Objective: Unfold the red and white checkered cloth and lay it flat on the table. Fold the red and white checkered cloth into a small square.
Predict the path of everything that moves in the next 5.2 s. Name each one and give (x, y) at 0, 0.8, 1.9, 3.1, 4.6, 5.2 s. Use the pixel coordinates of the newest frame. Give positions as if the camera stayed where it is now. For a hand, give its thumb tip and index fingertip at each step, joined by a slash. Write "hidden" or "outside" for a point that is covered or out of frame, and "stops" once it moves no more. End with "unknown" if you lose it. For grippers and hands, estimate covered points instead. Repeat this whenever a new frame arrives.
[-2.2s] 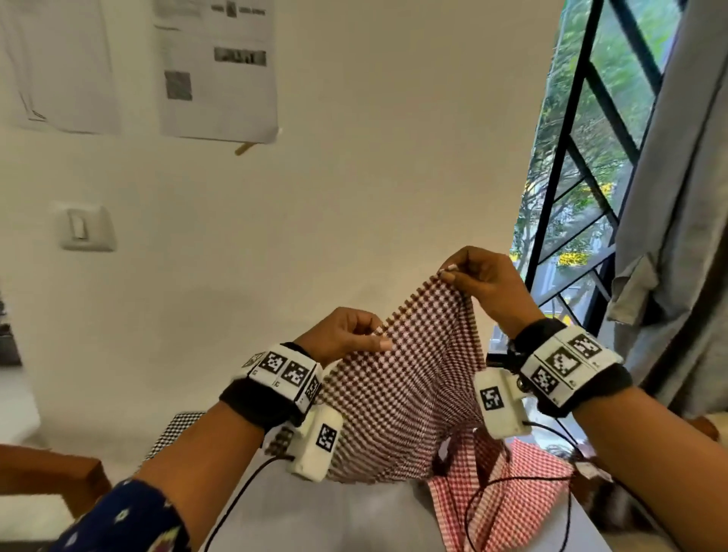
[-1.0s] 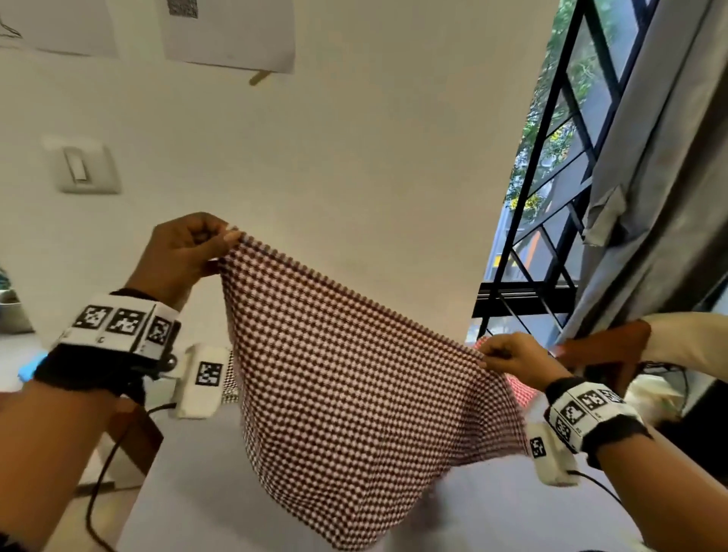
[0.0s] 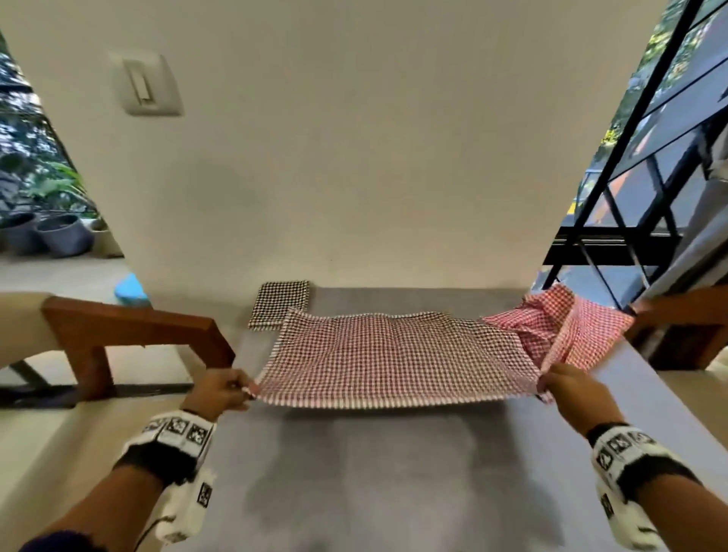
dark red and white checkered cloth: (398, 361) (400, 464) (392, 462) (392, 462) (453, 472) (424, 459)
left hand: (237, 400)/(252, 395) outside (297, 485)/(306, 424) (350, 434)/(350, 383) (525, 403)/(539, 399) (484, 353)/(483, 353)
right hand: (555, 402)/(544, 397) outside/(559, 548) (360, 484)/(363, 435) (402, 434)/(413, 401) (591, 543)/(609, 541) (526, 506)/(524, 501)

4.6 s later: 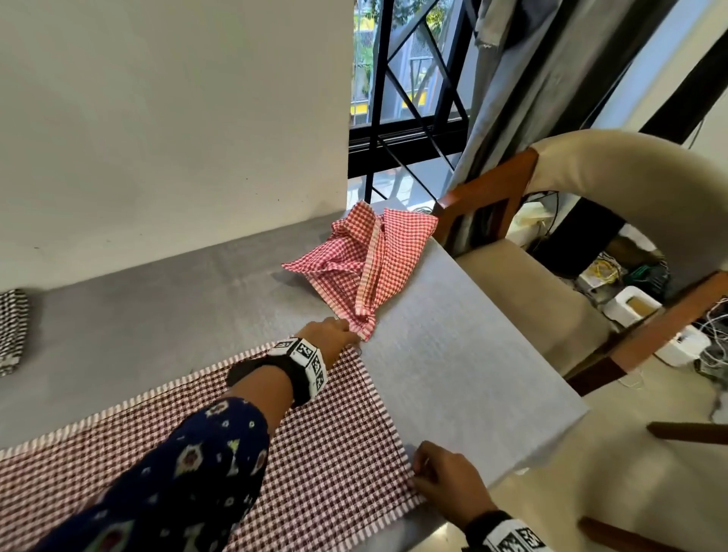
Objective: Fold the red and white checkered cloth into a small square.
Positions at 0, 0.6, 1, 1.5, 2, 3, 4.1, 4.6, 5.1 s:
dark red and white checkered cloth: (273, 467) (211, 495) (147, 514) (84, 545) (92, 548) (104, 536) (112, 534) outside outside
left hand: (342, 350)/(358, 338) (272, 323)/(276, 320) (82, 418)/(106, 387) outside outside outside outside outside outside
right hand: (408, 477)/(418, 474) (319, 511)/(323, 498) outside outside outside outside outside (87, 455)/(42, 473) (40, 375)/(23, 381)

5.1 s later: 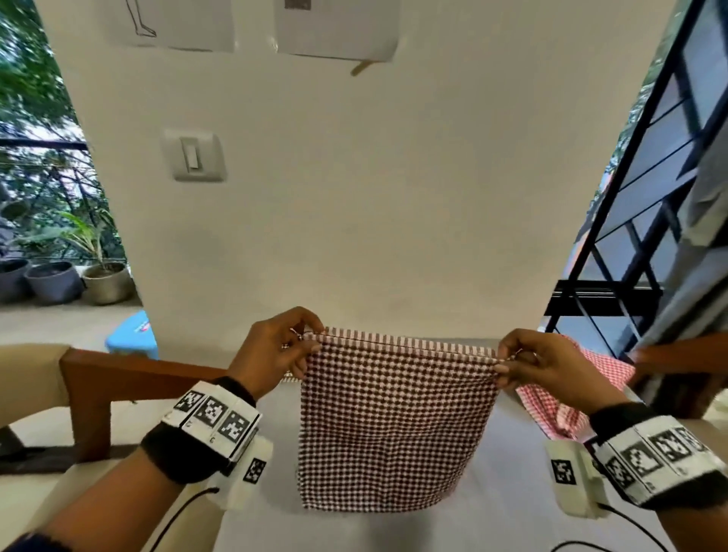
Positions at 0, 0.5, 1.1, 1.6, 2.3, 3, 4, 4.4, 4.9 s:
dark red and white checkered cloth: (392, 421) (401, 373) (396, 442) (399, 521) (399, 521) (400, 517) (400, 478) (401, 504) (400, 510)
left hand: (316, 342)/(321, 337) (335, 298)/(339, 299) (326, 478)/(333, 482) outside (362, 505)/(369, 452) (347, 425)/(346, 417) (344, 412)/(345, 406) (336, 530)/(350, 515) outside/(344, 530)
right hand: (496, 367)/(499, 366) (484, 313)/(481, 309) (481, 495)/(474, 489) outside/(447, 551) (369, 534)/(359, 479) (451, 429)/(452, 429) (464, 421)/(461, 413) (488, 536)/(481, 528) outside

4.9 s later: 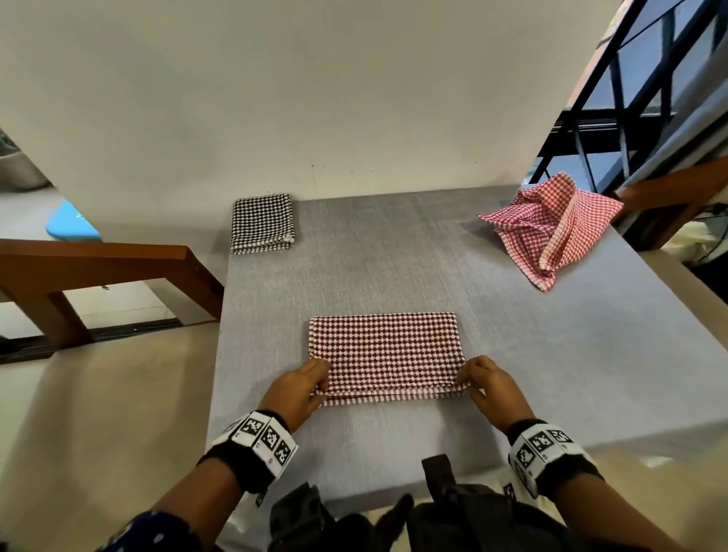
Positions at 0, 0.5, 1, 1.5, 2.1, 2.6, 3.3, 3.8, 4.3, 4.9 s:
dark red and white checkered cloth: (387, 356) (388, 358) (385, 357) (385, 357) (385, 357) (405, 348) (358, 351) (359, 346) (353, 354) (358, 355)
left hand: (325, 398)/(334, 379) (334, 402)/(324, 408) (353, 386)/(351, 334) (382, 379)/(362, 318) (372, 383)/(382, 348) (389, 376)/(395, 335) (343, 339)/(343, 323) (318, 339)/(323, 336) (331, 342)/(326, 325) (354, 371)/(336, 335)
right hand: (472, 391)/(457, 385) (479, 393)/(460, 388) (419, 352)/(423, 316) (396, 351)/(405, 313) (437, 385)/(444, 357) (453, 334)/(456, 333) (366, 325)/(368, 292) (326, 349)/(327, 321) (349, 340)/(347, 325) (356, 345)/(366, 312)

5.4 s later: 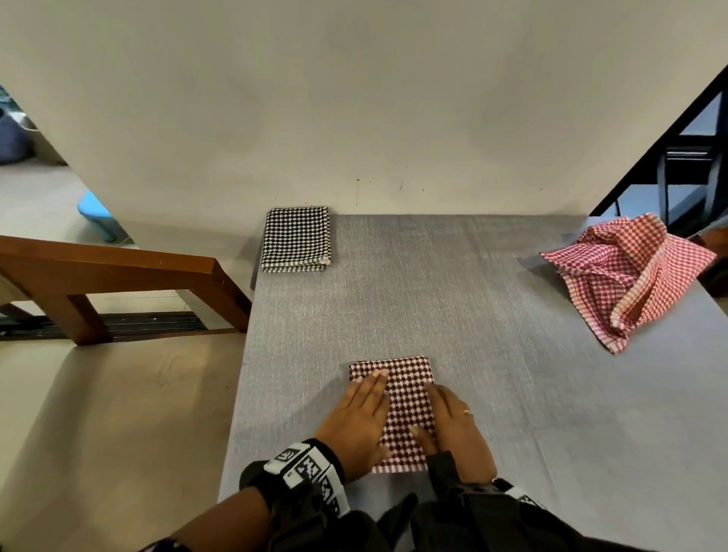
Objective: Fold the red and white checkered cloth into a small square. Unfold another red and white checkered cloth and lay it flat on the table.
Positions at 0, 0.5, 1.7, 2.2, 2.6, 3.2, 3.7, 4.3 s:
dark red and white checkered cloth: (397, 412) (398, 402) (289, 493) (284, 489) (292, 458) stops
left hand: (402, 449)/(385, 396) (406, 399)/(407, 396) (248, 551)/(235, 513) (234, 543)/(233, 508) (297, 514)/(303, 501) (610, 484)/(631, 496) (638, 343)/(635, 332) (652, 315)/(644, 299)
right hand: (409, 412)/(423, 391) (407, 400)/(410, 394) (326, 497)/(325, 465) (316, 500)/(325, 455) (407, 521)/(409, 490) outside (707, 364)/(691, 354) (657, 337)/(660, 329)

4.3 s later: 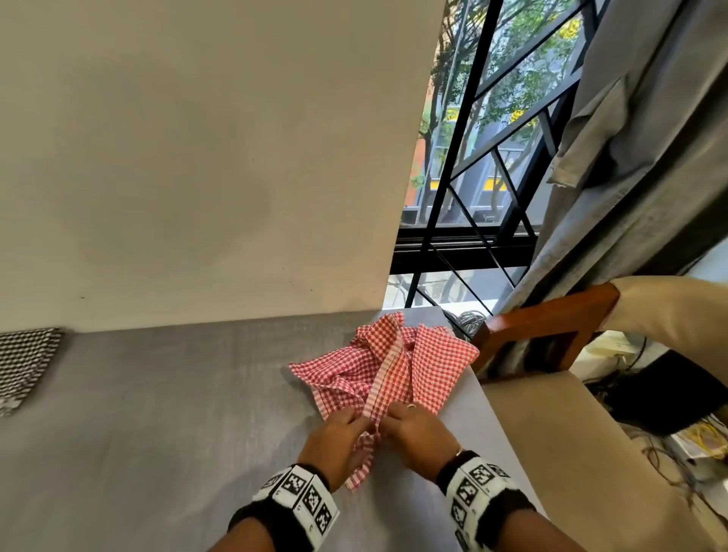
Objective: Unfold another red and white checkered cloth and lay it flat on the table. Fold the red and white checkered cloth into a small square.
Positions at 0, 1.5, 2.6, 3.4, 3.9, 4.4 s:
bright red and white checkered cloth: (396, 376) (372, 501) outside (220, 374) (145, 384) outside
left hand: (372, 438)/(375, 415) (364, 425)/(352, 421) outside outside outside outside
right hand: (389, 462)/(387, 453) (344, 445)/(364, 437) outside (363, 316)/(365, 317) (369, 387)/(342, 369) outside

